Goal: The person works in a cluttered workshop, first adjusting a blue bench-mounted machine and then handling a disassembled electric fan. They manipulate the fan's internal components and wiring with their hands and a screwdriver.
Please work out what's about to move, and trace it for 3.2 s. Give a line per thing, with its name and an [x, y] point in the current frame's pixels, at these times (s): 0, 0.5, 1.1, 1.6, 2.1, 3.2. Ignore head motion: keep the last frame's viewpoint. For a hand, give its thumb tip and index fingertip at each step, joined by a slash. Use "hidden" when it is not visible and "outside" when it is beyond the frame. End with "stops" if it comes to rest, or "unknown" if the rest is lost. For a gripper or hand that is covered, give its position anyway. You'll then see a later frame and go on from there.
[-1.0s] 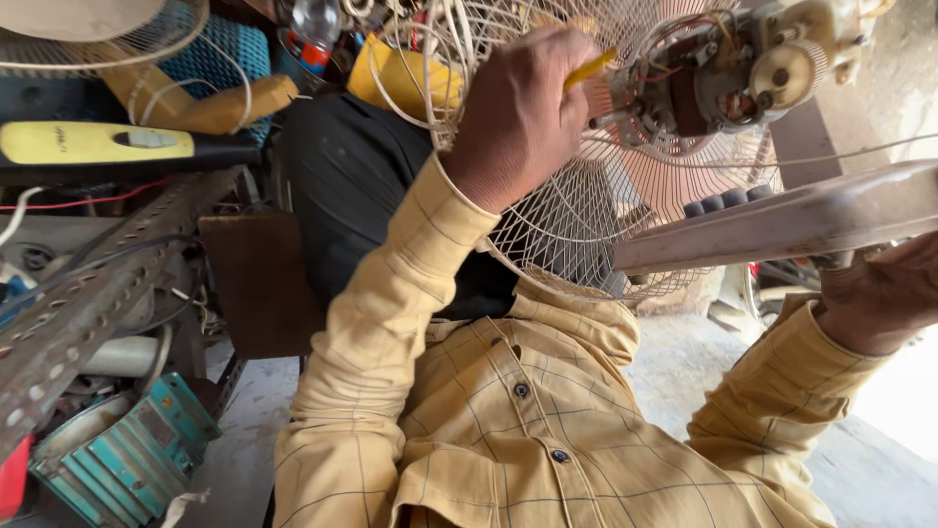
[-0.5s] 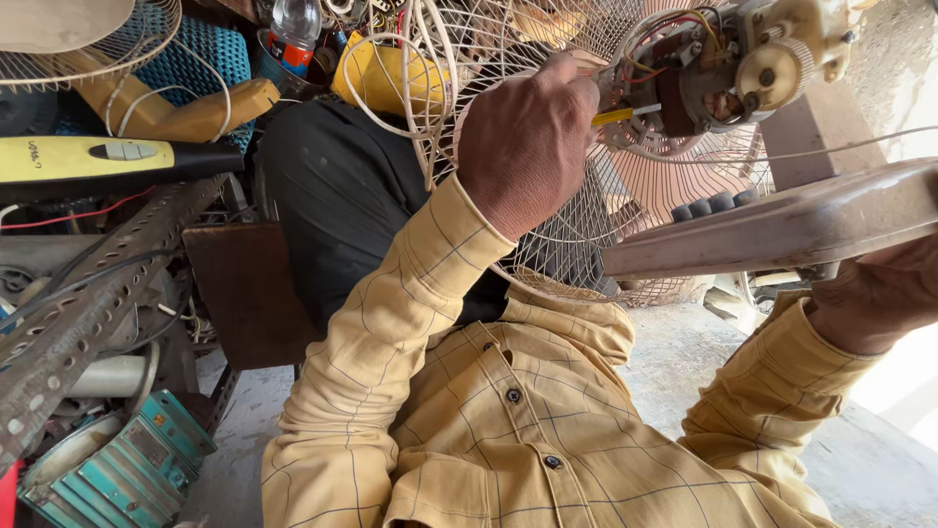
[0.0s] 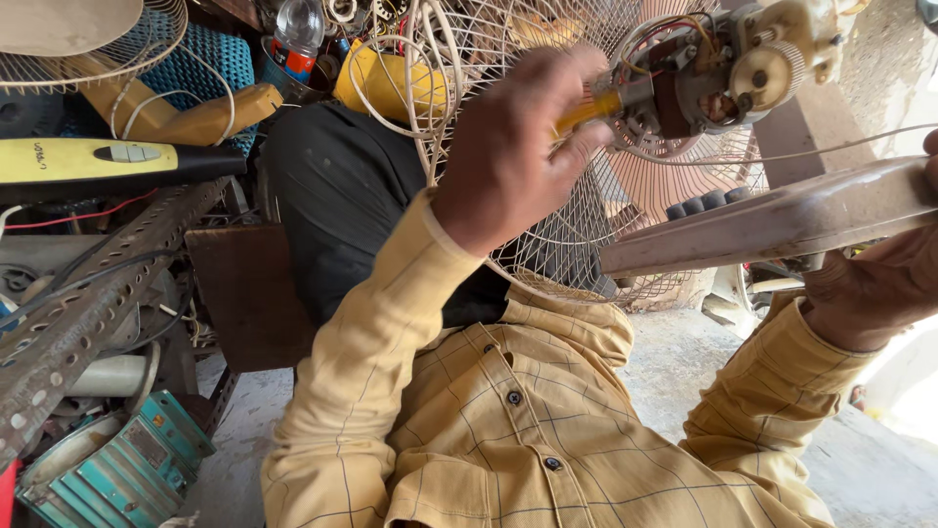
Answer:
yellow-handled screwdriver: [589, 110] [419, 169] [503, 276] [558, 148] [557, 143] [588, 249]
disassembled electric fan with pink blades: [655, 125] [636, 144] [651, 121] [706, 132] stops
left hand: [592, 123]/[595, 66] [441, 212]/[418, 129] [551, 281]/[559, 228] [565, 144]/[605, 111] [566, 128]/[583, 107] [642, 276]/[624, 217]
right hand: [778, 230]/[919, 156] [761, 250]/[858, 167] [751, 249]/[866, 167] [739, 257]/[887, 157] stops

